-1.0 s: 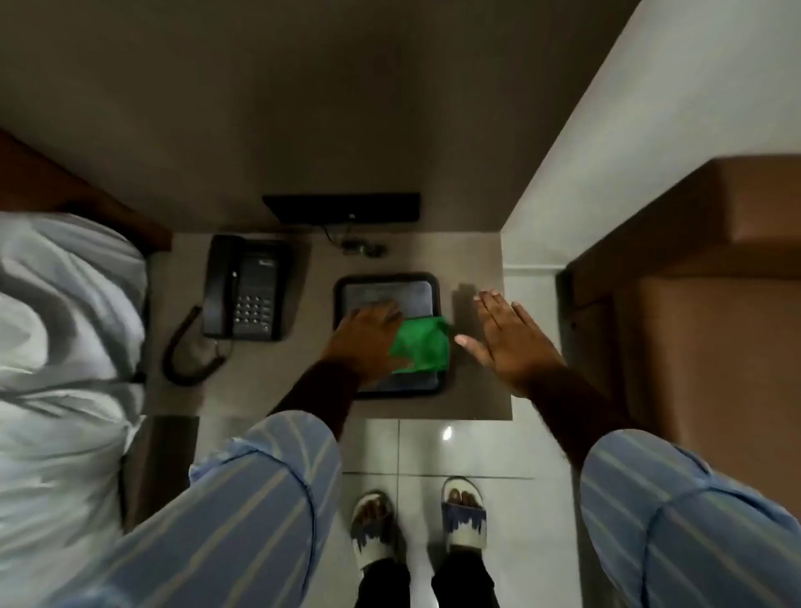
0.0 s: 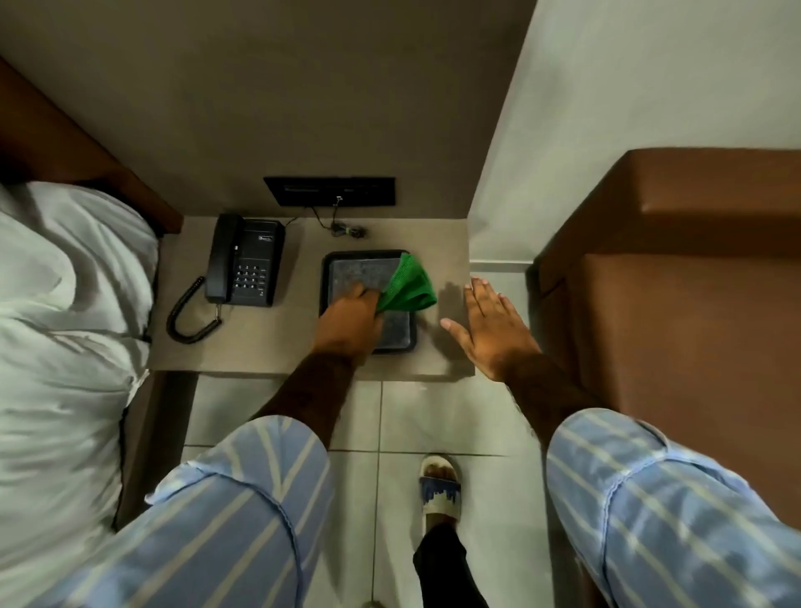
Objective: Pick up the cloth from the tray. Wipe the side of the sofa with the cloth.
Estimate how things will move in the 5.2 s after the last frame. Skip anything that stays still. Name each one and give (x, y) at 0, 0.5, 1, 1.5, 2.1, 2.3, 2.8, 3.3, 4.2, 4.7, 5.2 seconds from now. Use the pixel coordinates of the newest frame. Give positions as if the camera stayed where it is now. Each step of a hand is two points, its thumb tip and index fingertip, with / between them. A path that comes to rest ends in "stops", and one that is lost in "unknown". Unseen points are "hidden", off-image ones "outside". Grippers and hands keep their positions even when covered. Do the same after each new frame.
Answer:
green cloth: (394, 292) (415, 465) (504, 575) (549, 563) (569, 607) (563, 558) outside outside (567, 596) (571, 558) (566, 506)
left hand: (384, 311)/(378, 300) (410, 484)/(400, 462) (505, 588)/(491, 574) (552, 573)/(540, 554) outside (572, 570)/(565, 558) outside outside outside (581, 582)/(579, 573) (573, 524)/(568, 511)
right hand: (444, 319)/(467, 281) (487, 515)/(523, 445) (593, 600)/(617, 537) (631, 585)/(652, 544) stops

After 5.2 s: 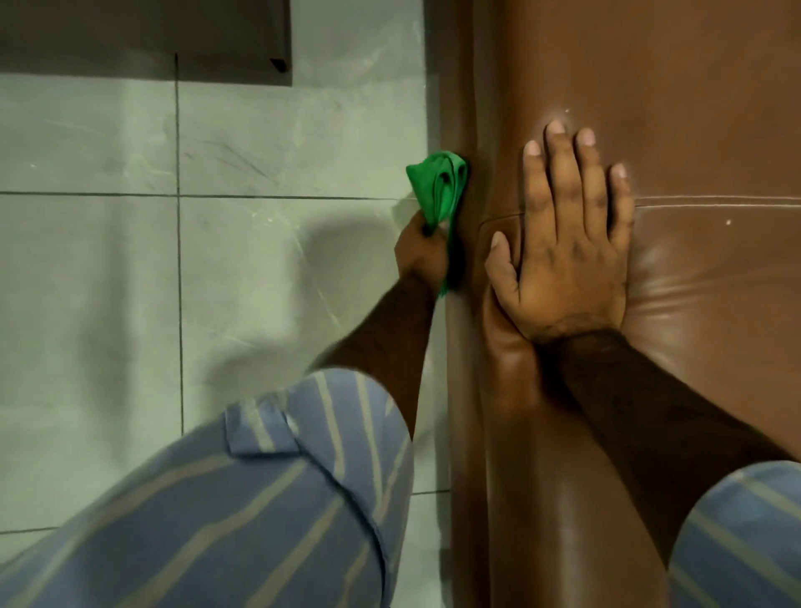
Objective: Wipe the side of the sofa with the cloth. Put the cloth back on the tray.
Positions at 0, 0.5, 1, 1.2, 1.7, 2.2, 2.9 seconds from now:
green cloth: (439, 204) (437, 374) (436, 238) (441, 337) (339, 176) outside outside
left hand: (445, 225)/(444, 218) (442, 380)/(441, 384) (454, 267)/(451, 260) (448, 366)/(450, 355) (303, 224)/(305, 213) outside outside
right hand: (506, 226)/(552, 137) (505, 229)/(552, 138) (504, 229)/(549, 137) (503, 229)/(549, 135) (469, 158)/(545, 105) unknown

